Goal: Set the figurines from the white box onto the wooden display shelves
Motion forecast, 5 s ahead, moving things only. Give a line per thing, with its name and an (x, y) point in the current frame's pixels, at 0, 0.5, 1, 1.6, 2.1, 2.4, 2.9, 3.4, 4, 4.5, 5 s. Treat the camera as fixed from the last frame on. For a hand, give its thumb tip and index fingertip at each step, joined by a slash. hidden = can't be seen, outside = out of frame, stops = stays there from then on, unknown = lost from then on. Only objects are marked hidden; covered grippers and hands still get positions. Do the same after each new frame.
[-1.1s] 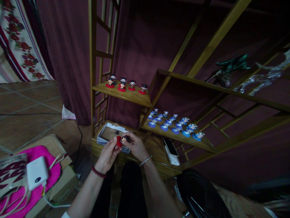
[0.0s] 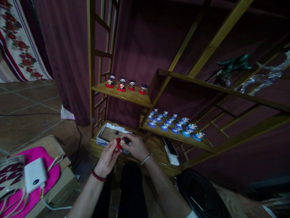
small black-haired figurine on a red base: (121, 142) (122, 142) (121, 141) (121, 141) (121, 141) (122, 141) (121, 140) (122, 140) (121, 138) (122, 135) (126, 128)
left hand: (118, 141)/(118, 142) (117, 141)/(117, 143) (117, 142)/(118, 141) (117, 141)/(118, 142) (117, 141)/(118, 142) (118, 141)/(118, 141) (118, 141)/(120, 139) (117, 141)/(119, 140) (118, 140)/(119, 139) (118, 137)/(120, 134) (122, 131)/(123, 128)
right hand: (122, 143)/(120, 140) (122, 143)/(120, 141) (121, 142)/(120, 141) (122, 142)/(119, 141) (122, 142)/(120, 140) (122, 142)/(120, 139) (122, 140)/(120, 136) (122, 142)/(119, 137) (123, 140)/(119, 132) (122, 141)/(122, 129) (124, 135)/(124, 128)

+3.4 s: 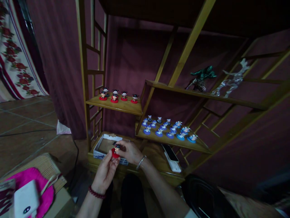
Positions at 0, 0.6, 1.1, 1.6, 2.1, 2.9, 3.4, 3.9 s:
small black-haired figurine on a red base: (116, 150) (116, 149) (116, 145) (119, 138) (120, 129) (126, 107) (126, 102) (127, 102)
left hand: (112, 152)/(115, 151) (113, 151)/(114, 149) (113, 148)/(115, 144) (116, 141)/(117, 138) (117, 130)/(116, 129) (118, 119)/(121, 111) (119, 116)/(123, 105) (121, 113)/(123, 105)
right hand: (117, 152)/(114, 147) (117, 150)/(114, 143) (117, 151)/(116, 139) (118, 145)/(118, 138) (117, 135)/(118, 126) (122, 112)/(124, 106) (123, 107)/(125, 103) (124, 106)/(125, 103)

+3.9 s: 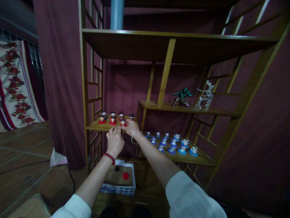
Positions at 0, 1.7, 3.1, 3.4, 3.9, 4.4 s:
left hand: (119, 136)/(121, 127) (119, 132)/(121, 127) (120, 143)/(122, 129) (123, 144)/(122, 132) (121, 167)/(121, 158) (119, 187)/(119, 188)

